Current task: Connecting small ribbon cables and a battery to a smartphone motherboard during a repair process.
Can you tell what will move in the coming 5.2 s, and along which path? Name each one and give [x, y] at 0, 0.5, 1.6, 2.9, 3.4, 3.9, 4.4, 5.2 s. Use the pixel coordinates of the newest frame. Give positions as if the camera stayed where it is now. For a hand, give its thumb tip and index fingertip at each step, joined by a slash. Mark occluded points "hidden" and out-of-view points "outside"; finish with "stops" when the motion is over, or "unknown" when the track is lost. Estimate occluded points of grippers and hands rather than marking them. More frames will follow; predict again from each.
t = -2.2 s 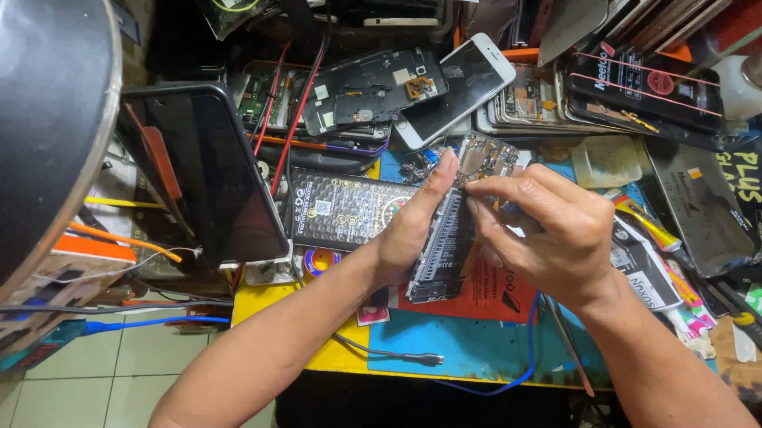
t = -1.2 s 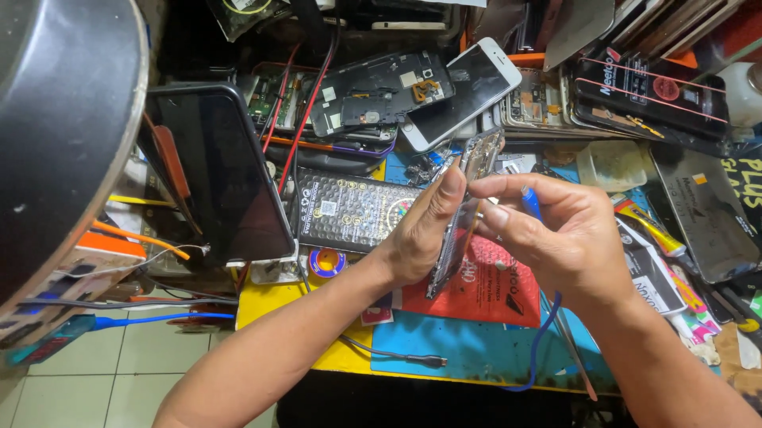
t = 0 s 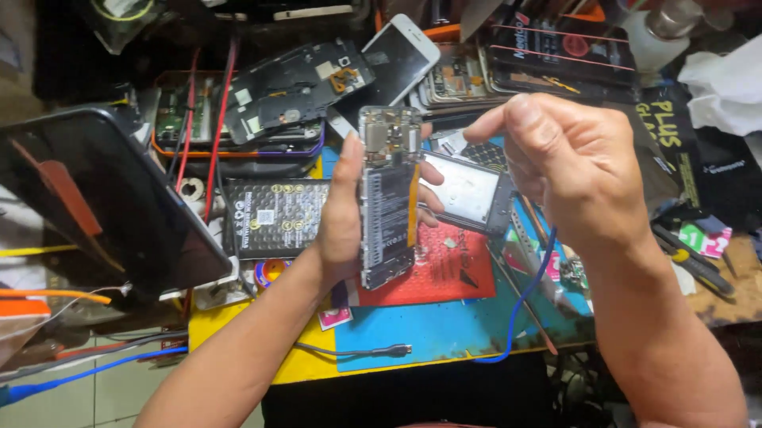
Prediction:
opened phone chassis with battery and orange ribbon cable: [389, 199] [390, 200] [388, 272] [389, 275] [393, 218] [395, 218] [398, 227] [399, 227]
smartphone motherboard: [391, 137] [394, 138] [439, 238] [441, 238] [423, 163] [424, 165] [431, 181] [434, 181]
blue cable: [527, 291] [484, 375] stops
metal tweezers: [522, 301] [522, 301] [473, 186] [443, 204] [499, 166] [501, 170] stops
left hand: [348, 141]/[430, 129] [352, 139]/[434, 133] [422, 249]/[442, 282] [429, 251]/[441, 267] [381, 149]/[451, 138] [384, 155]/[450, 152] [403, 171]/[452, 227] [402, 164]/[462, 221]
right hand: [517, 106]/[473, 136] outside [484, 196]/[470, 186] [467, 202]/[451, 194] [465, 171]/[468, 154] [459, 174]/[463, 161] [460, 179]/[468, 171] [464, 180]/[469, 171]

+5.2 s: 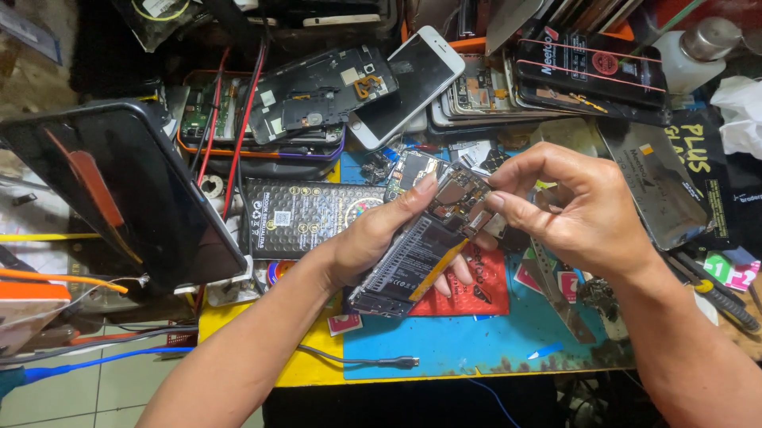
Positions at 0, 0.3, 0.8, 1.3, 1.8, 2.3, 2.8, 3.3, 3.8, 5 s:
opened phone chassis with battery and orange ribbon cable: [421, 241] [423, 241] [418, 229] [408, 207] [403, 196] [408, 206] [413, 212] [416, 217] [420, 229] [423, 238]
smartphone motherboard: [461, 199] [463, 197] [477, 174] [461, 219] [464, 206] [465, 223] [466, 226] [477, 238] [457, 207] [440, 191]
metal tweezers: [536, 195] [538, 195] [550, 194] [535, 220] [519, 205] [516, 201] [511, 201] [535, 190] [530, 172] [524, 186]
left hand: [431, 180]/[485, 240] [425, 173]/[490, 212] [405, 152]/[484, 189] [387, 138]/[458, 164] [410, 159]/[420, 165] [422, 174]/[421, 177] [428, 182]/[448, 183] [433, 192]/[442, 178] [462, 235]/[460, 177] [450, 198]/[445, 192]
right hand: [491, 200]/[497, 190] [497, 200]/[504, 195] [510, 194]/[515, 177] [491, 217]/[492, 210] [499, 203]/[486, 201] [494, 210]/[482, 187] [484, 214]/[474, 193] [496, 210]/[480, 204] [500, 184]/[475, 187] [470, 200]/[488, 201]

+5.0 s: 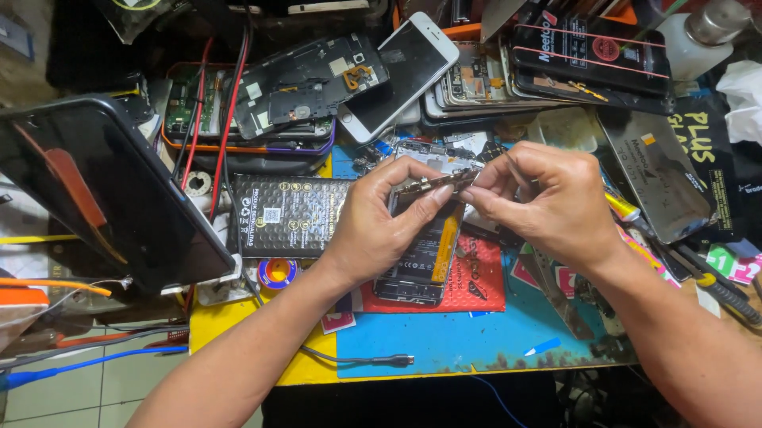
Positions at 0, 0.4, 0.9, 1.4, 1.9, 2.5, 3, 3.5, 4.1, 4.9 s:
smartphone motherboard: [436, 184] [423, 166] [425, 171] [425, 173] [425, 175] [425, 173] [424, 172] [426, 177] [430, 178] [413, 170]
metal tweezers: [522, 178] [499, 189] [496, 185] [493, 184] [491, 190] [492, 189] [499, 189] [496, 196] [501, 204] [497, 204]
left hand: [445, 192]/[441, 185] [430, 170]/[427, 174] [434, 172]/[428, 177] [433, 174]/[431, 178] [434, 174]/[437, 179] [431, 171]/[435, 182] [431, 171]/[437, 176] [437, 178]/[443, 181] [438, 180]/[435, 183] [419, 162]/[409, 180]
right hand: [466, 193]/[485, 194] [480, 187]/[474, 172] [476, 177]/[474, 165] [481, 174]/[472, 163] [478, 181]/[472, 170] [480, 171]/[471, 171] [484, 177]/[473, 162] [479, 179]/[471, 169] [468, 182]/[479, 188] [464, 204]/[461, 185]

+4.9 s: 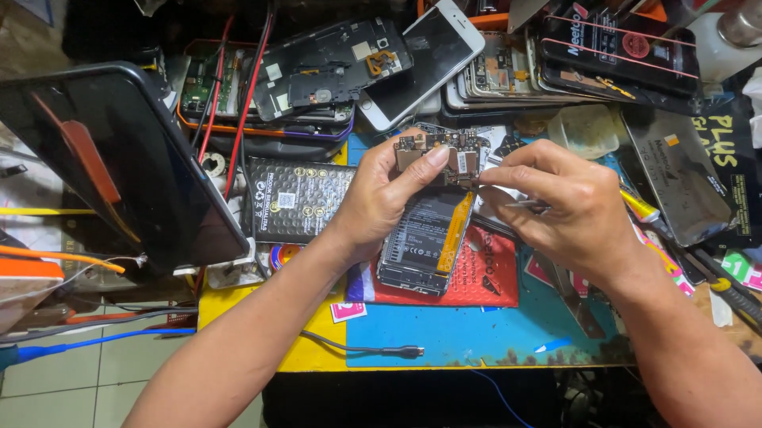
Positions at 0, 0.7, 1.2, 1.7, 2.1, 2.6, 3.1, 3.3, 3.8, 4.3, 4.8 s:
opened phone chassis with battery and orange ribbon cable: [429, 225] [449, 243] [450, 251] [446, 254] [447, 255] [445, 257] [440, 244] [440, 242] [437, 255] stops
smartphone motherboard: [437, 160] [466, 219] [474, 230] [475, 232] [481, 244] [483, 247] [468, 219] [467, 213] [442, 168] [435, 155] [452, 156]
metal tweezers: [518, 200] [533, 193] [528, 214] [543, 182] [541, 185] [539, 185] [545, 181] [540, 183] [522, 190] [509, 194] [535, 163]
left hand: [444, 153]/[431, 171] [468, 220]/[462, 233] [478, 226]/[472, 235] [478, 230]/[480, 232] [484, 242]/[478, 243] [487, 247]/[482, 247] [474, 215]/[449, 227] [472, 210]/[436, 220] [441, 163]/[460, 133] [438, 151]/[428, 173] [451, 170]/[460, 163]
right hand: [483, 198]/[482, 179] [500, 172]/[504, 169] [486, 174]/[489, 170] [496, 175]/[495, 166] [493, 177]/[495, 180] [492, 178]/[493, 182] [502, 171]/[490, 164] [497, 179]/[489, 165] [487, 189]/[486, 173] [479, 200]/[481, 175] [503, 173]/[498, 144]

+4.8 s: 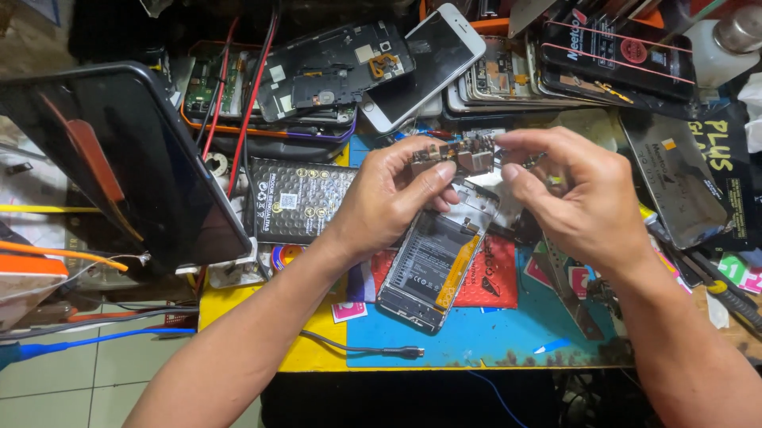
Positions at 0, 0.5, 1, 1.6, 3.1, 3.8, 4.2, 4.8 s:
smartphone motherboard: [454, 157] [469, 171] [464, 177] [470, 183] [474, 168] [464, 180] [466, 184] [472, 157]
metal tweezers: [536, 164] [542, 224] [545, 184] [536, 201] [551, 210] [551, 219] [554, 214] [551, 193]
left hand: [453, 170]/[462, 164] [451, 163]/[466, 136] [452, 174]/[478, 133] [443, 196]/[463, 180] [445, 203]/[470, 139] [448, 199]/[474, 157] [461, 201]/[474, 165] [469, 199]/[474, 119]
right hand: [504, 174]/[499, 146] [506, 182]/[502, 178] [500, 185]/[508, 146] [488, 189]/[496, 176] [501, 178]/[512, 182] [489, 187]/[489, 174] [497, 180]/[496, 171] [506, 169]/[504, 158]

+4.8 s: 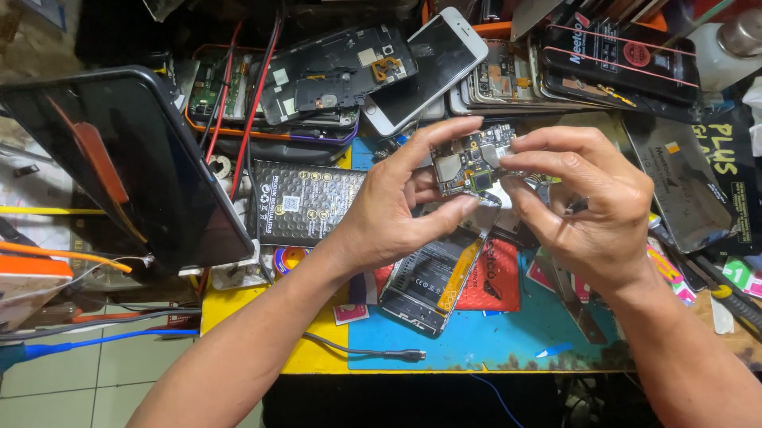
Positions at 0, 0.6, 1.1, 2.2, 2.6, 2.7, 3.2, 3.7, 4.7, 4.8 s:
smartphone motherboard: [474, 160] [468, 165] [450, 177] [449, 184] [452, 186] [454, 187] [456, 191] [450, 191] [453, 182] [452, 181]
metal tweezers: [554, 196] [552, 196] [526, 222] [524, 192] [520, 203] [516, 203] [519, 204] [511, 216] stops
left hand: [471, 202]/[476, 122] [468, 192]/[467, 156] [465, 181]/[468, 135] [449, 171]/[459, 141] [455, 184]/[468, 153] [456, 191]/[470, 153] [451, 194]/[472, 153] [456, 203]/[469, 161] [464, 207]/[468, 140] [465, 206]/[468, 141]
right hand: [509, 173]/[506, 161] [503, 173]/[508, 155] [477, 193]/[483, 184] [509, 189]/[489, 177] [492, 205]/[490, 188] [489, 210]/[487, 193] [490, 205]/[490, 187] [479, 220]/[472, 200] [481, 215]/[472, 192] [482, 212]/[471, 192]

